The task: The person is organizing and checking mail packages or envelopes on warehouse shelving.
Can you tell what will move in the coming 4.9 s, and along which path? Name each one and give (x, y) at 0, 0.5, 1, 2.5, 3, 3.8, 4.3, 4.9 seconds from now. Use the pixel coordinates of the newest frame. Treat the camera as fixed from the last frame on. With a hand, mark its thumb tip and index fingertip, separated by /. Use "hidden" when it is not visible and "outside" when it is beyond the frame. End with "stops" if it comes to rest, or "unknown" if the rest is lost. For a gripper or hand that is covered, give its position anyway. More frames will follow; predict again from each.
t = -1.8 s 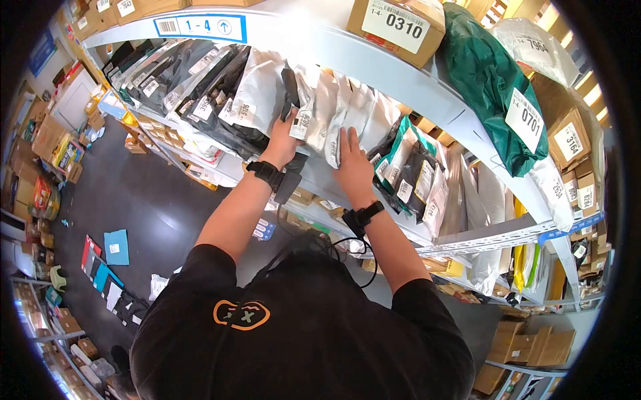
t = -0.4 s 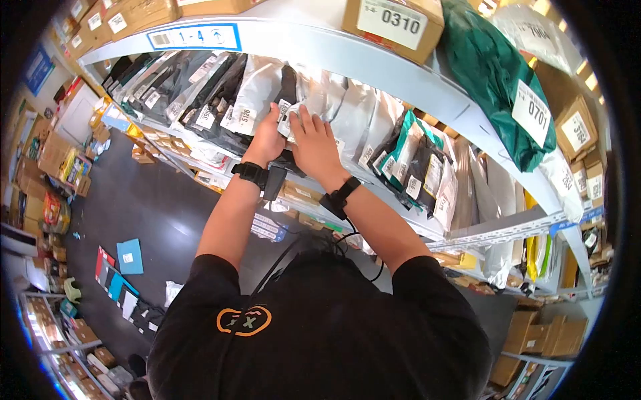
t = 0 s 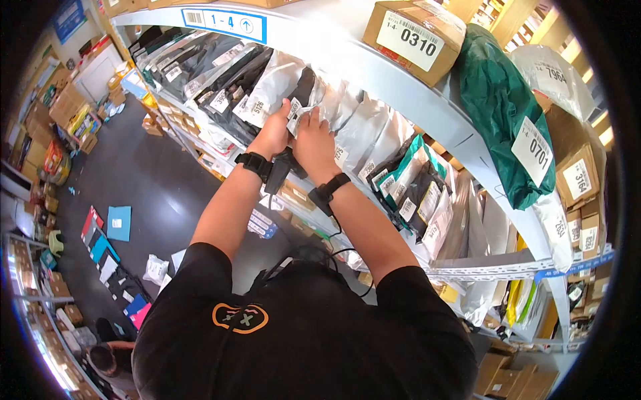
small white mailer bag: (312, 103) (321, 97) (317, 95) (310, 87) (319, 89) (312, 84) (331, 92) (348, 97)
small black mailer bag: (302, 90) (301, 94) (311, 90) (308, 83) (311, 89) (310, 82) (327, 83) (344, 93)
white mailer bag labeled 5126: (272, 88) (272, 88) (273, 85) (286, 77) (291, 79) (285, 75) (301, 78) (318, 88)
large black mailer bag: (246, 85) (246, 85) (246, 85) (246, 85) (246, 85) (246, 85) (267, 101) (283, 101)
left hand: (286, 99)/(305, 107) (289, 122)/(292, 126) (295, 131)/(277, 113) (297, 110)/(306, 99) (300, 113)/(305, 98) (295, 108)/(298, 113) (266, 131)/(256, 121) (286, 88)/(269, 99)
right hand: (299, 140)/(308, 116) (306, 133)/(313, 108) (317, 132)/(325, 106) (303, 127)/(310, 99) (316, 130)/(325, 102) (290, 130)/(313, 97) (315, 118)/(334, 99) (333, 117)/(349, 101)

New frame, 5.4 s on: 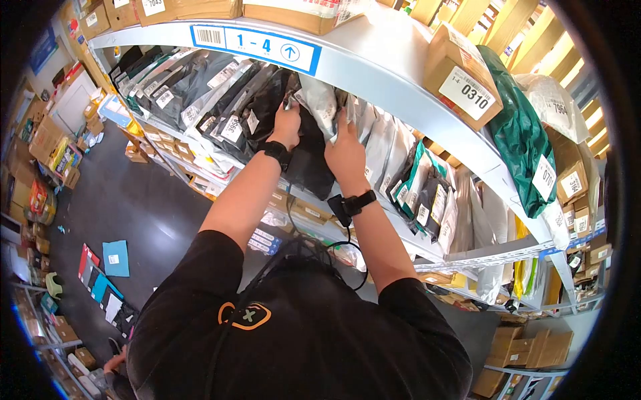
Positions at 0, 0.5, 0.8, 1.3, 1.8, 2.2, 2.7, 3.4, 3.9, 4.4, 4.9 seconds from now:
small white mailer bag: (354, 112) (326, 110) (326, 110) (326, 110) hidden hidden hidden hidden hidden hidden hidden
small black mailer bag: (340, 105) (312, 104) (307, 100) (313, 100) hidden hidden hidden (308, 114) stops
white mailer bag labeled 5126: (319, 103) (293, 98) (290, 91) (294, 88) (301, 127) (304, 130) (299, 125) (293, 99) (291, 98) (294, 117) (294, 97)
large black mailer bag: (303, 140) (274, 125) (276, 126) (269, 128) (273, 123) (281, 123) (272, 111) (268, 111) (271, 107) (278, 115) (265, 107)
gray mailer bag labeled 3958: (240, 120) (240, 120) (240, 120) (240, 120) (240, 120) (247, 135) (241, 124) (228, 119) stops
left hand: (296, 102)/(290, 98) (267, 90)/(274, 101) (260, 89)/(276, 95) (245, 114)/(260, 112) (291, 166)/(280, 158) (288, 150)/(283, 144) (282, 133)/(282, 129) (251, 107)/(258, 113) (267, 66)/(263, 66) (282, 60)/(276, 59) (260, 80)/(260, 86)
right hand: (332, 144)/(345, 111) (288, 144)/(285, 109) (262, 128)/(276, 94) (278, 116)/(294, 86) (300, 104)/(309, 86) (306, 104)/(314, 86) (297, 110)/(304, 86) (283, 120)/(288, 95) (277, 123)/(288, 94) (294, 104)/(300, 91) (248, 131)/(266, 90)

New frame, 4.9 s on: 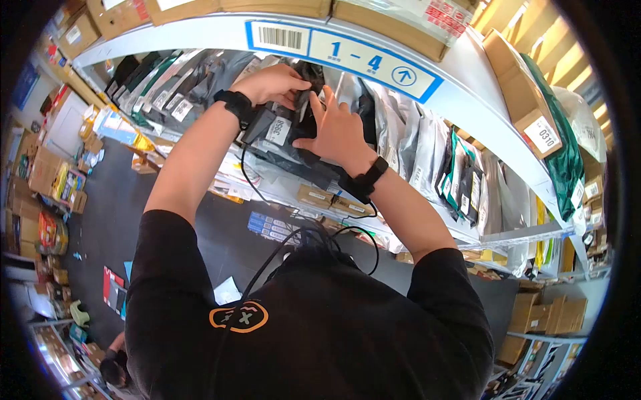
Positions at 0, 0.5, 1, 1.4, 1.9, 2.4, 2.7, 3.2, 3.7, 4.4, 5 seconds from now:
white mailer bag labeled 5126: (348, 100) (343, 91) (344, 101) (345, 109) (346, 120) stops
large black mailer bag: (309, 110) (311, 110) (329, 115) (334, 116) (312, 101) (313, 108) stops
gray mailer bag labeled 3958: (280, 135) (280, 135) (280, 135) (284, 127) (287, 118) (288, 118) (288, 118) (291, 113) (300, 111) (296, 112) (312, 110)
left hand: (309, 83)/(304, 88) (290, 99)/(284, 92) (316, 73)/(312, 70) (319, 67)/(315, 64) (198, 122)/(202, 124) (279, 163)/(275, 168) (275, 168)/(270, 180) (270, 141)/(266, 131) (283, 112)/(287, 104) (254, 114)/(249, 106) (278, 108)/(277, 106)
right hand: (303, 142)/(318, 94) (332, 119)/(326, 95) (349, 124)/(345, 87) (354, 123)/(351, 85) (312, 150)/(312, 119) (298, 200)/(294, 172) (301, 189)/(302, 156) (284, 152)/(296, 134) (290, 139)/(298, 133) (281, 134)/(290, 126) (296, 123)/(302, 119)

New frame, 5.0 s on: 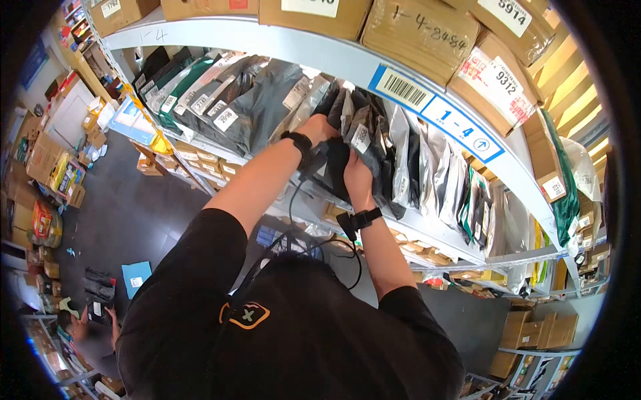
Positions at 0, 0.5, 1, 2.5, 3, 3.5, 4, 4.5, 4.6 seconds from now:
gray mailer bag labeled 3958: (364, 140) (351, 143) (349, 143) (346, 138) (346, 133) hidden hidden hidden hidden
dark gray mailer bag labeled 3376: hidden hidden hidden (307, 127) (314, 121) (342, 115) (369, 127) (320, 120) (319, 121)
narrow black mailer bag: hidden hidden hidden hidden hidden (325, 110) (338, 115) (304, 110) (303, 105)
left hand: (331, 133)/(327, 130) (319, 108)/(315, 110) (323, 94)/(320, 93) (310, 117)/(313, 101) (304, 109)/(307, 101) (322, 142)/(310, 129) (327, 118)/(327, 113) (313, 97)/(308, 94) (307, 94)/(308, 90)
right hand: (349, 151)/(353, 148) (336, 156)/(339, 148) (331, 162)/(335, 155) (315, 166)/(324, 140) (323, 149)/(332, 123) (350, 149)/(361, 121) (372, 148)/(386, 123) (336, 150)/(334, 118) (335, 149)/(333, 118)

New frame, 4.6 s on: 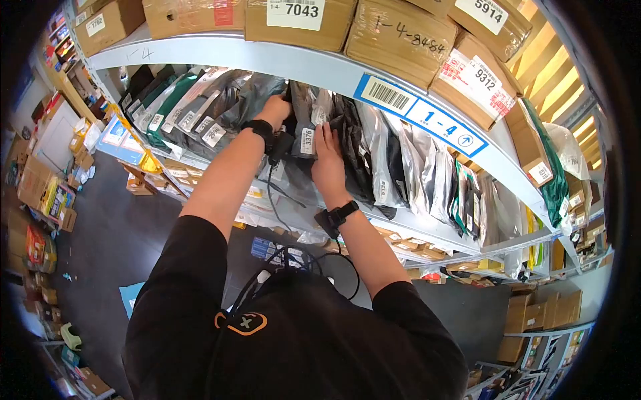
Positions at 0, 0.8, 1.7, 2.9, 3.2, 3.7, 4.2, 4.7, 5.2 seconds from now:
dark gray mailer bag labeled 3376: (306, 130) (293, 137) (301, 136) (297, 135) (321, 143) (296, 136) (297, 134) (299, 133) hidden
narrow black mailer bag: (288, 115) (266, 117) (281, 119) (276, 122) (286, 108) (277, 120) (277, 120) (277, 120) (323, 114)
large light gray mailer bag: hidden (272, 171) (272, 171) (272, 171) (266, 157) (255, 131) (275, 167) (281, 162) (287, 138)
left hand: (292, 104)/(292, 101) (280, 99)/(275, 91) (290, 103)/(289, 105) (275, 109)/(270, 95) (308, 122)/(297, 111) (256, 117)/(256, 105) (271, 183)/(264, 171) (289, 173)/(283, 164) (268, 144)/(261, 132)
right hand: (323, 157)/(319, 126) (311, 166)/(307, 136) (310, 163)/(318, 134) (306, 162)/(311, 137) (323, 174)/(333, 144) (306, 179)/(318, 141) (302, 165)/(310, 138) (305, 161)/(317, 130) (327, 148)/(341, 120)

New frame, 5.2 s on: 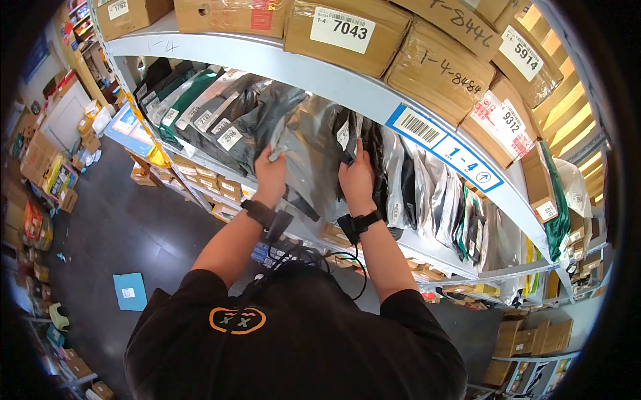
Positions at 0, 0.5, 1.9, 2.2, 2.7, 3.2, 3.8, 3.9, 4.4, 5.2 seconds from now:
narrow black mailer bag: (346, 132) (350, 135) (304, 131) (314, 129) (311, 129) (304, 128) (304, 127) (307, 125) (312, 116) (315, 119)
large light gray mailer bag: (303, 150) (292, 142) (288, 117) (296, 117) (289, 112) (288, 116) (293, 115) (293, 115) (302, 112) (307, 112)
dark gray mailer bag labeled 2898: (247, 132) (247, 132) (247, 132) (249, 135) (249, 133) (246, 134) (259, 142) (259, 142) (279, 147) (261, 130)
left hand: (284, 154)/(278, 141) (259, 125)/(253, 113) (285, 140)/(287, 131) (299, 139)/(301, 128) (302, 135)/(301, 123) (274, 127)/(288, 122) (263, 156)/(261, 152) (252, 168)/(247, 162) (287, 170)/(273, 154) (256, 140)/(256, 130)
right hand: (344, 165)/(361, 139) (347, 164)/(363, 136) (304, 172)/(316, 142) (314, 167)/(325, 142) (314, 169)/(320, 134) (297, 167)/(299, 135) (302, 156)/(309, 132) (304, 155)/(312, 132) (309, 151)/(320, 132) (309, 150)/(324, 131)

